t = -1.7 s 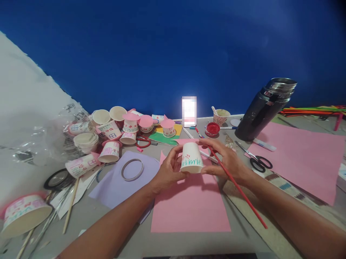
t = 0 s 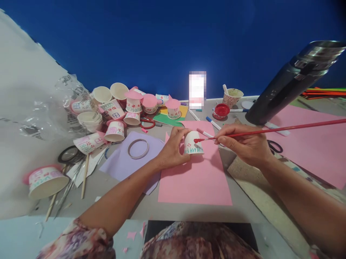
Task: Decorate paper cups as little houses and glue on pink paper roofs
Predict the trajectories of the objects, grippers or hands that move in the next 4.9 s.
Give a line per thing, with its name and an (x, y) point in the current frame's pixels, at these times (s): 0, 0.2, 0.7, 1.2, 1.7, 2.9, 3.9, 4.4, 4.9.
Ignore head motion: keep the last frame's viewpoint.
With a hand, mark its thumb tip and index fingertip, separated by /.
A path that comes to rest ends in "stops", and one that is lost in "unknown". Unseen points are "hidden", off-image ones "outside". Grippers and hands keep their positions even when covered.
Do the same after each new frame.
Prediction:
long red paintbrush: (273, 130) (271, 126) (272, 117) (275, 114) (277, 114) (277, 114) (291, 109) (291, 109) (294, 109)
right hand: (217, 138)/(216, 141) (215, 136)/(216, 142) (214, 134)/(215, 142) (216, 133)/(216, 141) (215, 133)/(216, 142) (215, 135)/(216, 142) (220, 131)/(220, 138) stops

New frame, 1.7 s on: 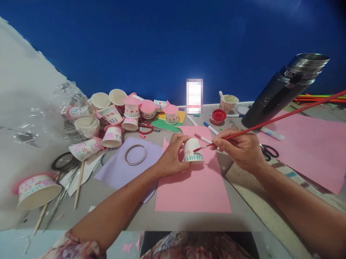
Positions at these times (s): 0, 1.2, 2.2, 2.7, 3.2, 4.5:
long red paintbrush: (270, 122) (270, 122) (283, 117) (283, 117) (286, 117) (286, 114)
right hand: (212, 140)/(214, 148) (213, 141)/(213, 148) (218, 137)/(218, 144) (217, 137)/(217, 144) (218, 135)/(218, 143) (220, 136)/(220, 144)

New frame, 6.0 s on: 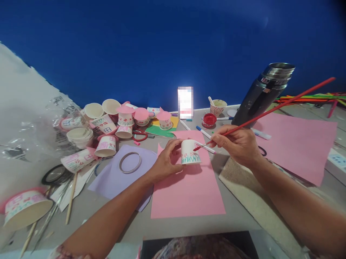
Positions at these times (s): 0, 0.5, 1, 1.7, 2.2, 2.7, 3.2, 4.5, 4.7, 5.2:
long red paintbrush: (264, 114) (264, 114) (260, 119) (260, 119) (261, 117) (263, 119) (260, 119) (221, 176) (216, 171) (235, 148)
left hand: (186, 166)/(186, 141) (188, 166)/(186, 140) (187, 164)/(185, 138) (187, 165)/(185, 138) (186, 164)/(184, 138) (187, 166)/(185, 139) (187, 166)/(185, 140) (186, 165)/(183, 135) (187, 166)/(183, 134) (185, 163)/(184, 138)
right hand: (212, 136)/(212, 145) (212, 135)/(213, 144) (212, 135)/(211, 144) (212, 134)/(211, 143) (213, 133)/(212, 144) (211, 136)/(210, 143) (210, 137)/(211, 144) (195, 161)/(192, 132) (196, 161)/(191, 135) (209, 139)/(200, 130)

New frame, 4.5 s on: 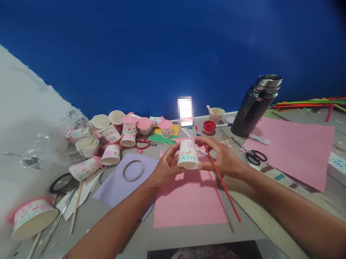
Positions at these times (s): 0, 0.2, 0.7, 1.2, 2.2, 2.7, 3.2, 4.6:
long red paintbrush: (222, 181) (217, 177) (233, 154) (247, 139) (247, 139) (249, 137) (250, 135) (252, 134)
left hand: (188, 171)/(184, 143) (189, 172)/(184, 142) (187, 170)/(185, 145) (186, 171)/(182, 145) (188, 171)/(184, 146) (189, 173)/(186, 148) (189, 173)/(186, 147) (188, 175)/(189, 150)
right hand: (195, 167)/(192, 139) (197, 167)/(192, 143) (208, 146)/(199, 137) (212, 147)/(203, 151) (212, 147)/(205, 154) (214, 146)/(206, 153) stops

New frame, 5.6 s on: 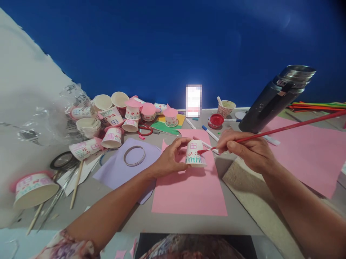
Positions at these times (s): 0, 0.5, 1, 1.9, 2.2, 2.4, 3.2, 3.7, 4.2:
long red paintbrush: (273, 132) (272, 132) (272, 124) (274, 124) (273, 126) (273, 127) (278, 124) (278, 123) (282, 122)
right hand: (227, 144)/(217, 150) (225, 145)/(216, 153) (218, 143)/(214, 153) (220, 142)/(215, 153) (222, 141)/(215, 152) (218, 145)/(212, 154) (223, 140)/(216, 151) (219, 142)/(212, 153) (220, 141)/(214, 151)

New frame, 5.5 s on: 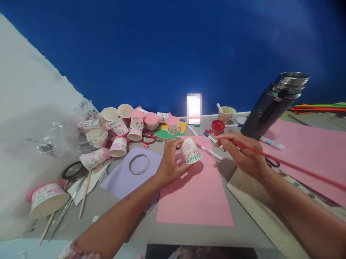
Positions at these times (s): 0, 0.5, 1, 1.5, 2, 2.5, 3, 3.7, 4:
long red paintbrush: (273, 158) (233, 170) (222, 173) (273, 142) (263, 137) stops
left hand: (191, 164)/(186, 142) (187, 164)/(189, 143) (191, 172)/(192, 138) (190, 164)/(188, 140) (191, 166)/(189, 142) (192, 168)/(191, 143) stops
right hand: (221, 140)/(215, 141) (205, 163)/(205, 135) (200, 171)/(198, 140) (236, 134)/(222, 131) (227, 141)/(218, 146) (222, 143)/(213, 151) (223, 143)/(215, 153) (225, 141)/(215, 149) (222, 144)/(214, 153)

